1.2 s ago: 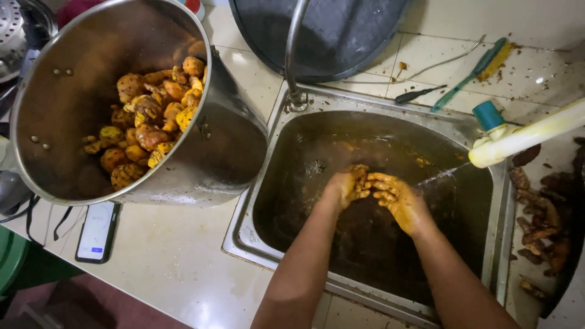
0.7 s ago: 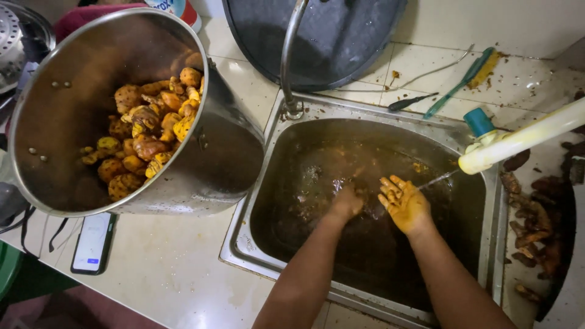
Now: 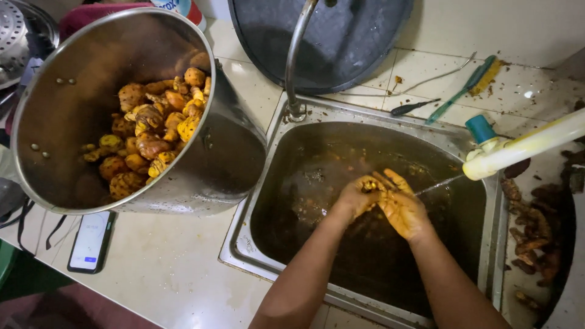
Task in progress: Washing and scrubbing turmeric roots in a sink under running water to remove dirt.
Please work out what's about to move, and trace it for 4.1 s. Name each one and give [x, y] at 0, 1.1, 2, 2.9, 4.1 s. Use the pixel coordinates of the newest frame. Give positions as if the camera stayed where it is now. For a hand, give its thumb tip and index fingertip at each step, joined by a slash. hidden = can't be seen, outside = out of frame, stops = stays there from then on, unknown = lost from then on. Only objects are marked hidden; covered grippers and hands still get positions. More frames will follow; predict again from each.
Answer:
handful of small turmeric pieces: [377, 188] [373, 194] [385, 201] [376, 203] [379, 197]
left hand: [382, 195]/[380, 186] [373, 185]/[367, 186] [357, 199]/[352, 198] [375, 194]/[365, 191] [378, 185]/[373, 187]
right hand: [388, 193]/[386, 172] [382, 191]/[377, 181] [390, 190]/[380, 186] [379, 197]/[377, 190] [385, 193]/[381, 186]

